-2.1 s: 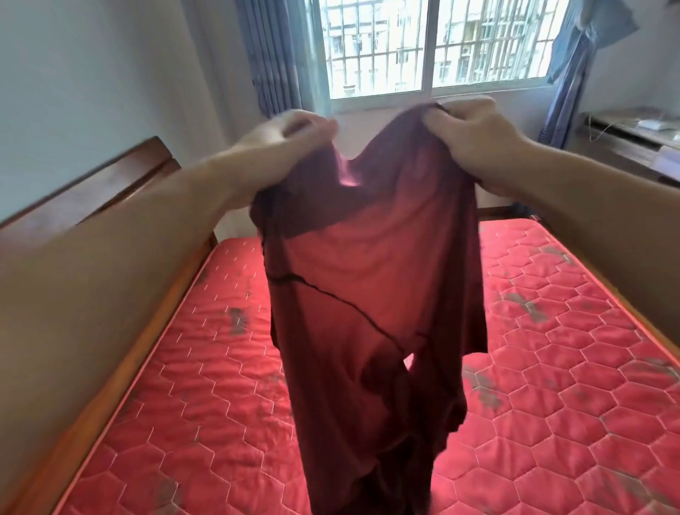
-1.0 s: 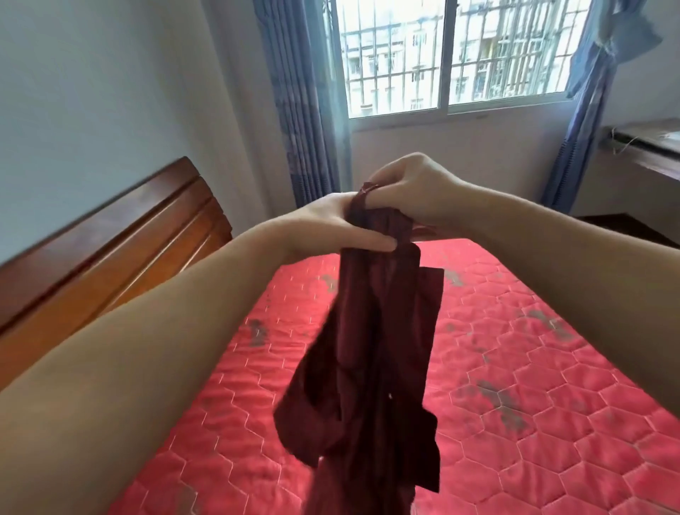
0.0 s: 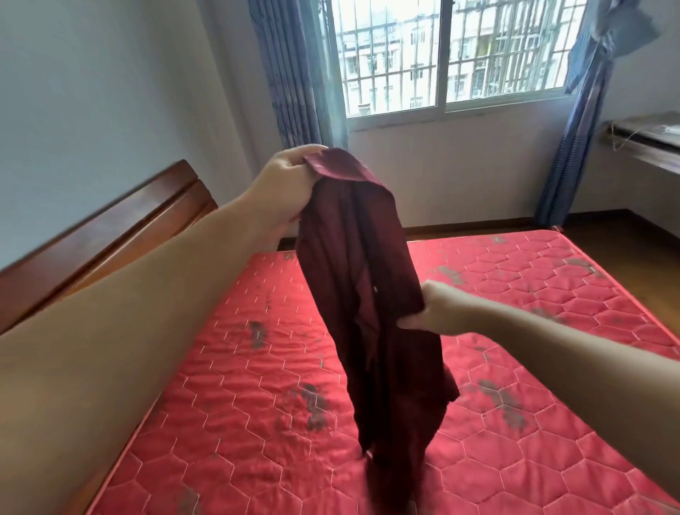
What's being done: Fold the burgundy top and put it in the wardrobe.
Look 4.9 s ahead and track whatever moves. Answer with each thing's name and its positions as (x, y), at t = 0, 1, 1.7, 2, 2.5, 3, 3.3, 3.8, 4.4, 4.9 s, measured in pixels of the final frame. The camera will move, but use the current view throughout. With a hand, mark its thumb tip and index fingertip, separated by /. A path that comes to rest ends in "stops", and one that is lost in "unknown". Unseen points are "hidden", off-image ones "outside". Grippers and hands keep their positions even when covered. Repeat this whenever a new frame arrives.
burgundy button-up top: (377, 313) (450, 338) (442, 310) (431, 302) (426, 309) (401, 308) (389, 302) (409, 301) (411, 172) (414, 363)
left hand: (315, 180)/(342, 164) (345, 204)/(345, 219) (413, 183)/(419, 203) (428, 183)/(426, 213) (425, 227)/(428, 233) (386, 216)/(399, 217) (355, 216)/(365, 223) (375, 216)/(376, 223) (373, 133)/(380, 132) (393, 424)/(404, 416)
right hand: (399, 322)/(399, 318) (506, 207)/(483, 206) (469, 209)/(440, 209) (434, 187)/(437, 199) (427, 207)/(452, 221) (458, 285)/(464, 285) (450, 219)/(451, 207) (453, 220)/(451, 219) (460, 123)/(457, 122) (472, 419)/(470, 415)

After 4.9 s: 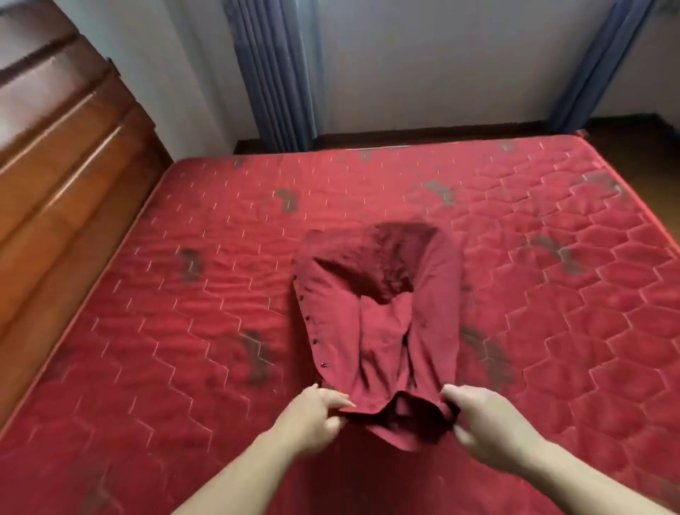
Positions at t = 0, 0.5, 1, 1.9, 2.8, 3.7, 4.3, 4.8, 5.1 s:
burgundy button-up top: (380, 329) (376, 413) (376, 390) (376, 325) (376, 306) (360, 326) (399, 332) (399, 333) (400, 339)
left hand: (342, 417)/(359, 403) outside (344, 476)/(342, 486) (339, 280)/(339, 273) (324, 346)/(299, 330) (311, 338)/(310, 329) (380, 347)/(379, 328) (372, 349)/(359, 348) (375, 362)/(359, 372)
right hand: (457, 420)/(455, 416) outside (435, 500)/(425, 493) (401, 282)/(396, 275) (347, 343)/(349, 322) (312, 360)/(306, 347) (420, 360)/(424, 360) (414, 341)/(422, 317) (396, 314)/(394, 300)

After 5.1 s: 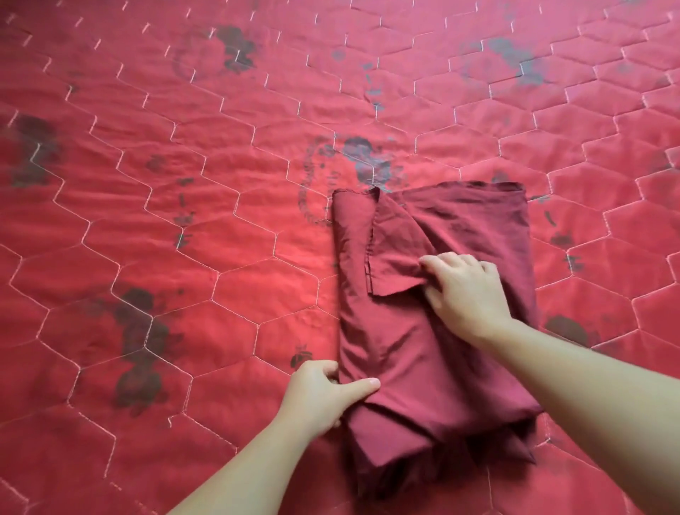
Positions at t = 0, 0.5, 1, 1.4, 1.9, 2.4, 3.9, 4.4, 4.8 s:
burgundy button-up top: (433, 334) (433, 321) (438, 316) (437, 325) (457, 342) (446, 351) (439, 353) (448, 359) (468, 354)
left hand: (381, 382)/(346, 393) (377, 373)/(339, 383) (374, 364)/(331, 384) (378, 364)/(346, 379) (412, 440)/(374, 406) (384, 449)/(361, 431) (342, 438)/(332, 431) (329, 464)/(353, 468) (311, 421)/(356, 393)
right hand: (426, 281)/(423, 255) (511, 194)/(498, 208) (489, 223)/(488, 238) (487, 368)/(479, 354) (528, 424)/(533, 416) (494, 462)/(519, 438) outside/(459, 451) (518, 486)/(497, 455) (545, 481)/(518, 459)

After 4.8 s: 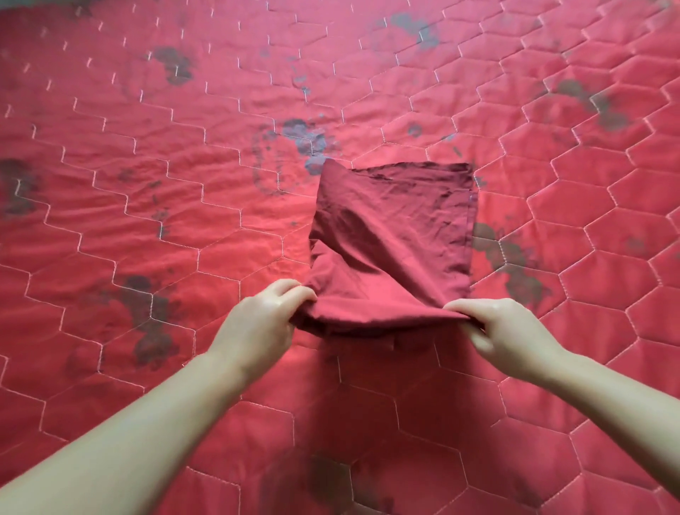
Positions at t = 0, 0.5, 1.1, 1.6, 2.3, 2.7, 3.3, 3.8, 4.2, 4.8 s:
burgundy button-up top: (389, 250) (407, 300) (405, 288) (399, 294) (405, 283) (409, 263) (397, 265) (388, 254) (392, 248) (384, 257)
left hand: (285, 321)/(314, 296) (331, 271)/(338, 270) (332, 261)/(340, 254) (370, 262)/(354, 253) (347, 238)/(327, 244) (334, 228)/(315, 255) (339, 243)/(327, 229) (402, 344)/(396, 263) (398, 304)/(384, 248) (383, 275)/(335, 233)
right hand: (460, 325)/(441, 317) (478, 339)/(462, 335) (468, 271)/(467, 270) (444, 276)/(448, 271) (442, 244)/(462, 250) (452, 186)/(464, 205) (401, 189)/(424, 195) (455, 226)/(467, 234) (458, 209)/(467, 209) (394, 225)/(393, 194)

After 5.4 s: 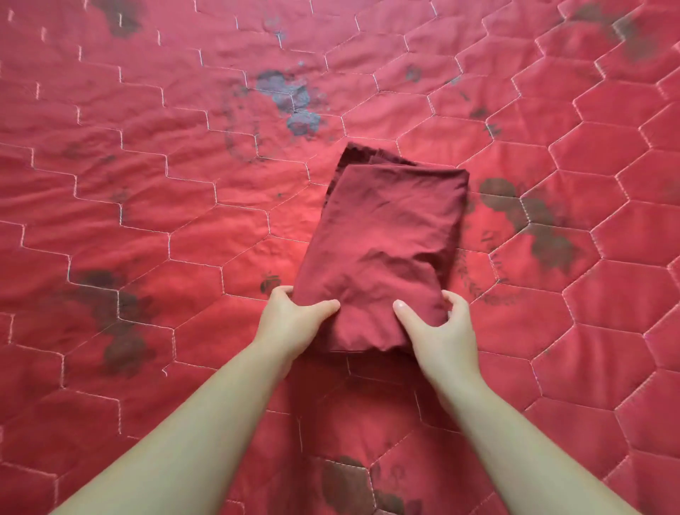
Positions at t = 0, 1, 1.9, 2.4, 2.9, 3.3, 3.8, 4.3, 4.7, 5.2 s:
burgundy button-up top: (382, 255) (403, 356) (411, 318) (409, 311) (409, 328) (406, 406) (377, 421) hidden hidden hidden
left hand: (338, 301)/(304, 290) (364, 407)/(364, 344) (359, 291)/(355, 293) (407, 310)/(403, 269) (376, 314)/(354, 288) (358, 356)/(322, 369) (297, 320)/(316, 361) unknown
right hand: (397, 305)/(438, 291) (457, 376)/(437, 363) (462, 292)/(462, 319) (415, 317)/(416, 281) (446, 303)/(486, 292) (433, 343)/(439, 371) (443, 289)/(447, 345) unknown

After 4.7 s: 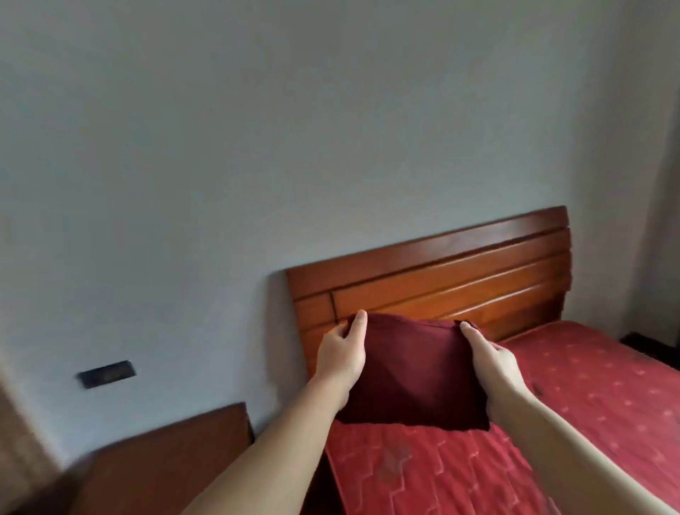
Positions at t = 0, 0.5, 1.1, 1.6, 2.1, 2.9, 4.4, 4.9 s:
burgundy button-up top: (414, 372) outside outside outside outside outside outside outside
left hand: (360, 310)/(368, 340) outside outside outside outside outside outside unknown
right hand: (459, 321)/(451, 340) (36, 371)/(39, 392) outside outside outside outside outside outside

